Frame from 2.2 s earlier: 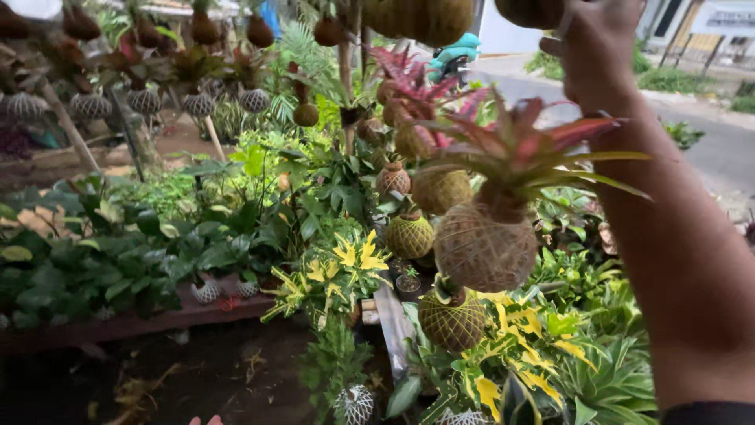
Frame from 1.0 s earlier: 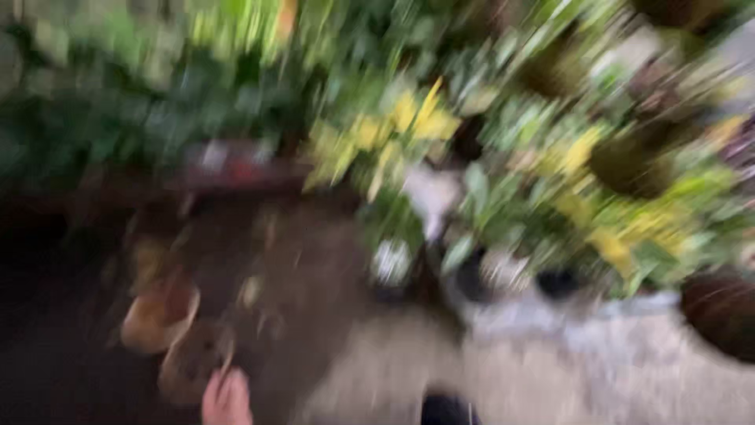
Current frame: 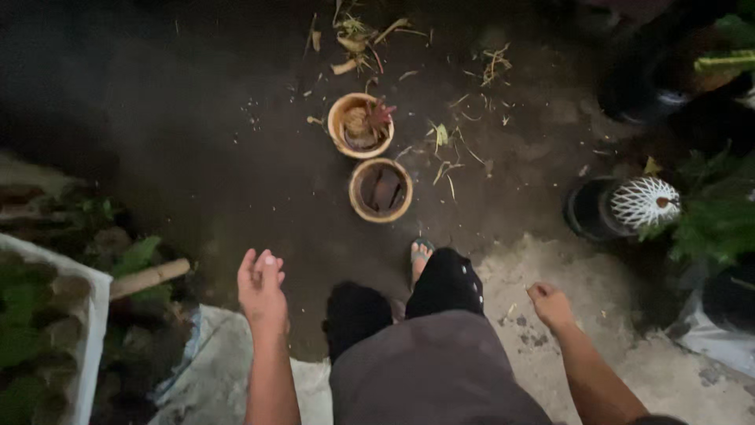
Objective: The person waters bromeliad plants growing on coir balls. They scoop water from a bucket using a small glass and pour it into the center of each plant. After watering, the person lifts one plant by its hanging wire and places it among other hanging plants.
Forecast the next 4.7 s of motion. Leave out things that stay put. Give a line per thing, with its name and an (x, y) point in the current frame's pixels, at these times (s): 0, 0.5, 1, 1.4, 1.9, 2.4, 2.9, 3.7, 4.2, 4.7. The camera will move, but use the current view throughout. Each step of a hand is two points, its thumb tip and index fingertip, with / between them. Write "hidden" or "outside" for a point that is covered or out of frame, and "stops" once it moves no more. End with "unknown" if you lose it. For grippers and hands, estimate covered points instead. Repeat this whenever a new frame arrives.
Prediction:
red-leaved bromeliad on a yellow-netted coir ball: (363, 122) (363, 122) (363, 122) (384, 123) (385, 125) (382, 134) (380, 132) (376, 127) stops
small clear cup: hidden hidden hidden hidden (361, 151) (381, 138) (399, 195) (396, 184) (380, 128) (382, 126)
left hand: (269, 264)/(253, 255) (276, 127)/(271, 120) (325, 124)/(326, 113) (365, 133)/(376, 125) (377, 135)/(384, 127) (382, 139)/(387, 134) (378, 141)/(381, 129) (385, 134)/(388, 133) (388, 130)/(387, 132) (389, 129)/(390, 131)
right hand: (530, 289)/(534, 291) (495, 234)/(509, 239) (357, 156)/(368, 157) (357, 155)/(363, 158) (361, 152)/(366, 158) (379, 148)/(381, 144) (386, 205)/(399, 199) (382, 184)/(403, 185) (368, 133)/(395, 124) (371, 133)/(398, 120)

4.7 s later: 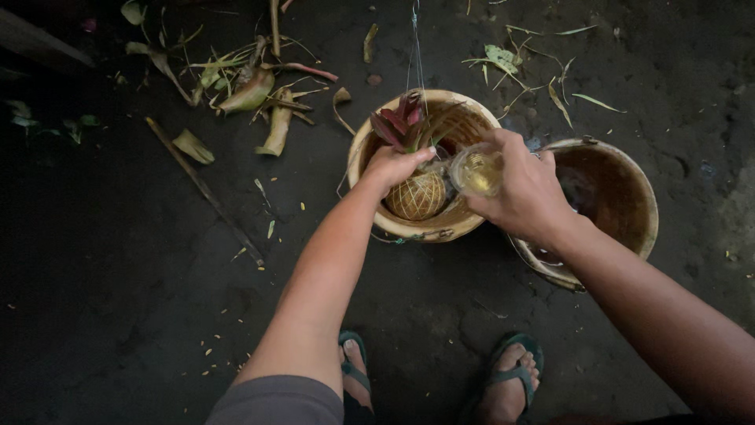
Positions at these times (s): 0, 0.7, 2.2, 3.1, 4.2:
red-leaved bromeliad on a yellow-netted coir ball: (414, 172) (414, 173) (434, 168) stops
small clear cup: (478, 172) (478, 166) (486, 173) (485, 167) (485, 156)
left hand: (433, 153)/(416, 151) (428, 173)/(425, 167) (442, 155)/(419, 168) stops
right hand: (471, 201)/(492, 135) (473, 194)/(490, 123) (480, 203)/(506, 128) (481, 195)/(504, 122) (490, 189)/(503, 114)

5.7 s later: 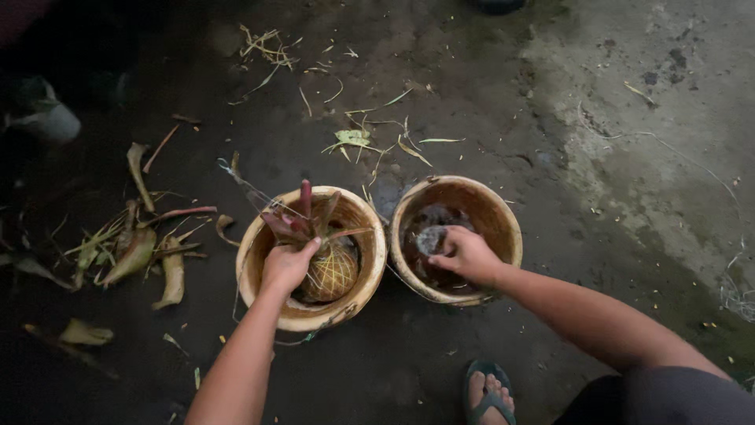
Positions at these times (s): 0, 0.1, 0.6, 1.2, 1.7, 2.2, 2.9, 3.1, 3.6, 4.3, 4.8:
small clear cup: (433, 241) (445, 238) (385, 234) (352, 244) (350, 242) (349, 241) (352, 241) (353, 241) (352, 245) (351, 238) (352, 237)
left hand: (318, 240)/(307, 251) (318, 241)/(308, 252) (322, 239)/(309, 257) (326, 241)/(316, 256) (326, 240)/(320, 258) stops
right hand: (435, 262)/(453, 252) (444, 259)/(464, 251) (383, 260)/(394, 224) (357, 269)/(349, 222) (356, 267)/(346, 217) (355, 267)/(343, 216) (361, 267)/(347, 215) (360, 268)/(348, 216) (358, 269)/(347, 217) (360, 264)/(345, 212) (360, 263)/(346, 211)

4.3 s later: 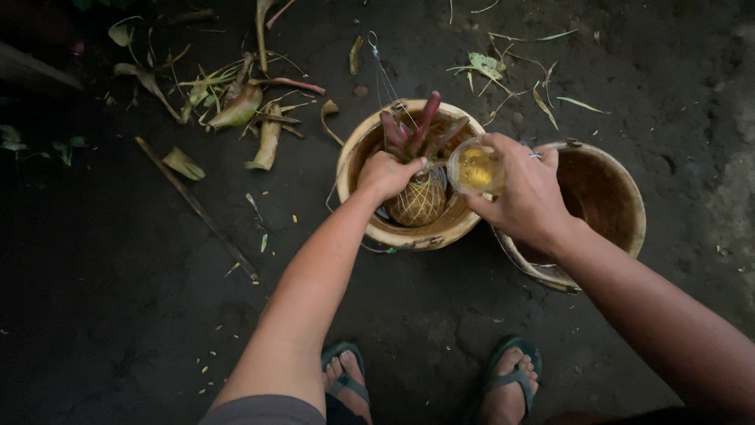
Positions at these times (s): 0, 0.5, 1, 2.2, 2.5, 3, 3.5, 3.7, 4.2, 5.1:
small clear cup: (477, 168) (477, 167) (478, 165) (476, 161) (475, 161) (475, 159) (475, 158) (476, 158) (474, 156) (473, 151)
right hand: (471, 198)/(485, 137) (472, 197)/(485, 136) (473, 195)/(486, 135) (471, 189)/(487, 131) (472, 189)/(486, 131) (473, 188)/(487, 128) (474, 187)/(486, 128) (476, 187)/(486, 129) (476, 185)/(486, 130) (475, 180)/(481, 128)

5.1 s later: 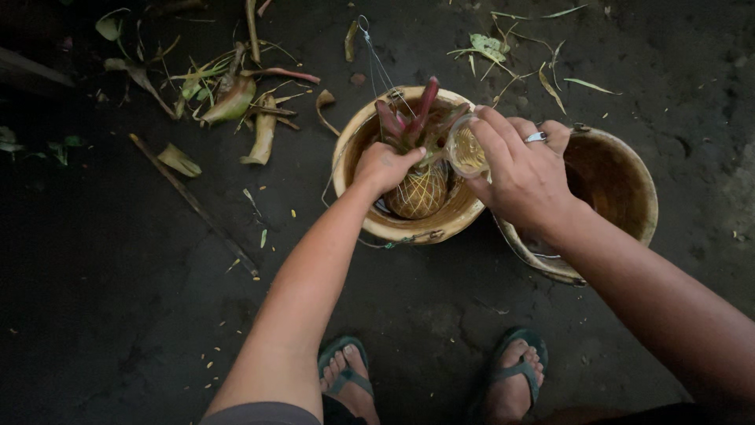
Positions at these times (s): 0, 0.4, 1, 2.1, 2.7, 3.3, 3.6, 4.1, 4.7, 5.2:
small clear cup: (470, 146) (466, 144) (490, 129) (557, 192) (479, 170) (474, 164) (469, 162) (473, 157) stops
left hand: (424, 153)/(406, 170) (422, 151)/(405, 167) (418, 147)/(394, 159) (407, 157)/(394, 160) (418, 159)/(405, 169) (422, 154)/(404, 174) (423, 154)/(404, 172) (424, 153)/(404, 168) (429, 146)/(409, 167) (429, 146)/(402, 164)
right hand: (473, 176)/(476, 123) (470, 172)/(474, 122) (499, 145)/(500, 99) (546, 214)/(568, 198) (474, 200)/(493, 149) (466, 194)/(484, 136) (463, 191)/(477, 135) (466, 183)/(485, 127) stops

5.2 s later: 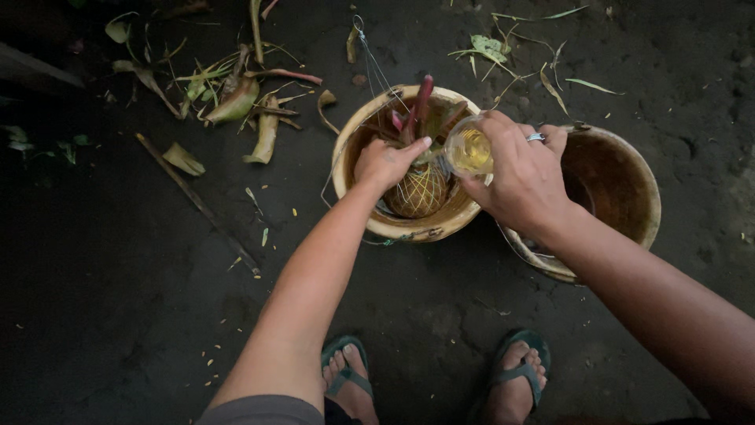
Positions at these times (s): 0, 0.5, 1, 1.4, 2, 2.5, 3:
right hand: (466, 175)/(480, 121) (469, 176)/(482, 120) (466, 176)/(481, 117) (464, 173)/(480, 117) (468, 172)/(477, 119) (469, 174)/(473, 123) (476, 162)/(468, 126)

